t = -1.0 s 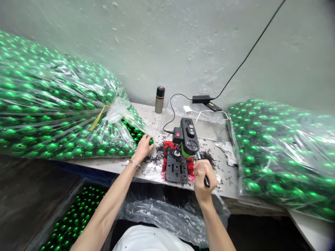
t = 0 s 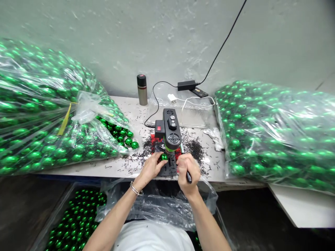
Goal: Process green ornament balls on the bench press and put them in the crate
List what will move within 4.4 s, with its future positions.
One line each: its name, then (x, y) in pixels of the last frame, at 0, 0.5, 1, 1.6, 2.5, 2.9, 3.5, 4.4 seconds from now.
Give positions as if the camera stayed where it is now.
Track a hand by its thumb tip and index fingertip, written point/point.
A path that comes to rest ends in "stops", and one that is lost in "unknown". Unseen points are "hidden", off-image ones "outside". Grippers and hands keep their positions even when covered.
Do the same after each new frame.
black press lever handle: (188, 174) (185, 177) (179, 177) (190, 173) (189, 174) (188, 175) (184, 178) (190, 172)
green ornament ball: (164, 158) (166, 159) (165, 159) (154, 191) hidden hidden hidden hidden
green ornament ball: (135, 145) (135, 145) (135, 145) (135, 145) (159, 154) (166, 158) (166, 157) (156, 200)
left hand: (165, 160)/(165, 154) (168, 162)/(166, 155) (168, 162)/(166, 155) (147, 157)/(145, 148) (160, 156)/(160, 150) (167, 161)/(166, 154) (169, 162)/(167, 155) (145, 157)/(143, 148)
right hand: (181, 161)/(179, 172) (181, 166)/(177, 174) (176, 170)/(173, 174) (184, 161)/(182, 173) (182, 161)/(179, 171) (182, 162)/(179, 172) (180, 170)/(177, 175) (183, 160)/(182, 173)

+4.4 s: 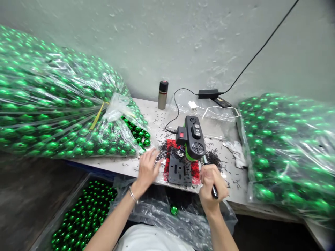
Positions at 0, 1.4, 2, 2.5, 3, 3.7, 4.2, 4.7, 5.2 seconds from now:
black press lever handle: (213, 188) (218, 186) (216, 187) (216, 188) (212, 190) (203, 191) (203, 192) (197, 190) (216, 186)
green ornament ball: hidden (180, 167) (173, 161) (179, 165) (181, 168) (182, 168) (182, 168) (181, 167) (172, 183)
left hand: (161, 161)/(159, 152) (181, 169)/(180, 162) (174, 165)/(173, 157) (180, 169)/(179, 161) (183, 171)/(181, 163) (182, 171)/(181, 163) (182, 171)/(180, 163) (182, 172)/(181, 163) (174, 188)/(173, 177)
right hand: (206, 173)/(203, 186) (209, 169)/(203, 179) (207, 171)/(203, 181) (208, 171)/(202, 181) (205, 174)/(201, 185) (200, 180)/(195, 186) (201, 182)/(194, 187) (196, 181)/(191, 186) (210, 169)/(205, 183)

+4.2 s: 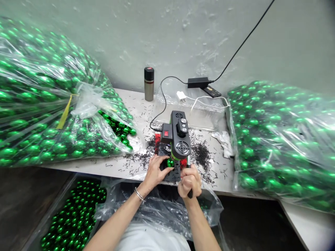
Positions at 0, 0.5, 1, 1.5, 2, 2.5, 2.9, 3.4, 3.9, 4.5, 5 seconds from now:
black press lever handle: (189, 189) (184, 187) (202, 186) (198, 188) (197, 188) (196, 189) (196, 188) (196, 189) (190, 189) (189, 188) (206, 182)
green ornament ball: (171, 162) (170, 162) (160, 179) hidden hidden hidden hidden hidden hidden hidden hidden
green ornament ball: (133, 132) (133, 132) (133, 132) (133, 132) (134, 133) (163, 159) (168, 160) (171, 162) (170, 162) (170, 162) (167, 164)
left hand: (171, 166)/(169, 158) (171, 166)/(169, 158) (162, 185)/(161, 174) (142, 147)/(146, 147) (137, 137)/(136, 130) (165, 160)/(165, 154) (169, 163)/(170, 155) (173, 165)/(172, 158) (172, 166)/(171, 158) (172, 166)/(171, 158) (172, 172)/(170, 162)
right hand: (187, 179)/(181, 184) (183, 179)/(178, 183) (196, 168)/(190, 183) (194, 171)/(188, 185) (191, 172)/(187, 185) (190, 172)/(185, 183) (191, 173)/(185, 184) (190, 173)/(185, 184) (187, 178)/(182, 183) (187, 180)/(181, 182) (198, 167)/(190, 179)

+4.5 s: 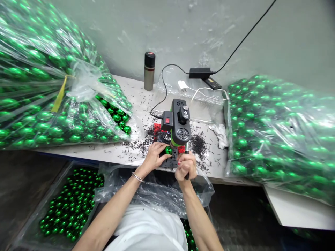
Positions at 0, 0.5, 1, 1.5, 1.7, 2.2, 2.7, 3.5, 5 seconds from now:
black press lever handle: (186, 172) (204, 165) (197, 169) (196, 170) (196, 170) (195, 170) (193, 171) (182, 171) (195, 171)
green ornament ball: hidden hidden hidden (138, 131) (146, 139) (165, 148) (168, 150) (168, 150) hidden
left hand: (170, 154)/(169, 147) (170, 160)/(168, 150) (134, 131)/(135, 129) (138, 130)/(140, 126) (149, 140)/(149, 137) (167, 152)/(166, 145) (170, 154)/(168, 146) (170, 154)/(168, 147) (135, 125)/(135, 117)
right hand: (185, 165)/(179, 168) (197, 151)/(189, 163) (192, 154)/(187, 167) (191, 155)/(186, 168) (191, 156)/(186, 168) (190, 156)/(184, 167) (189, 158)/(183, 168) (182, 164)/(177, 168) (189, 158)/(184, 166)

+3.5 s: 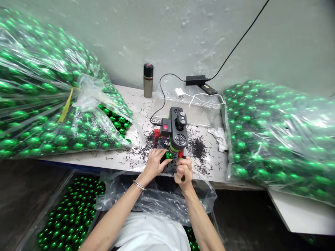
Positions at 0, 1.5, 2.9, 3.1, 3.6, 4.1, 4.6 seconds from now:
black press lever handle: (183, 174) (194, 174) (192, 175) (188, 176) (187, 177) (187, 176) (191, 175)
green ornament ball: hidden (133, 130) (169, 155) stops
left hand: (170, 158)/(169, 151) (136, 131)/(136, 124) (170, 158)/(169, 150) stops
right hand: (182, 168)/(177, 172) (189, 161)/(184, 169) (187, 163)/(183, 171) (185, 166)/(180, 172) (186, 169)/(180, 173) (186, 169)/(180, 172) (189, 164)/(184, 173)

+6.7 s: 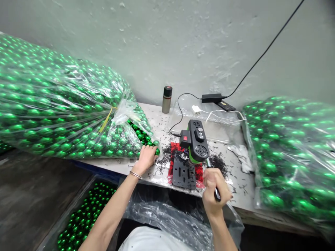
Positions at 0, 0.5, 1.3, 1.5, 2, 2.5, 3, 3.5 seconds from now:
black press lever handle: (216, 191) (213, 191) (211, 194) (207, 196) (213, 193) (220, 191) (216, 192) (214, 193)
green ornament ball: (157, 151) (166, 159) (185, 170) (186, 170) (185, 170) (176, 196) hidden hidden
green ornament ball: (156, 144) (156, 144) (156, 144) (156, 144) (156, 144) (156, 144) (158, 148) (179, 166)
left hand: (157, 154)/(158, 150) (167, 158)/(167, 155) (187, 172)/(186, 165) (187, 173)/(185, 165) (188, 173)/(186, 165) (174, 181)/(170, 163) (160, 152)/(159, 145) (177, 164)/(179, 162)
right hand: (210, 175)/(204, 184) (209, 176)/(204, 187) (207, 177)/(203, 187) (205, 181)/(200, 188) unknown

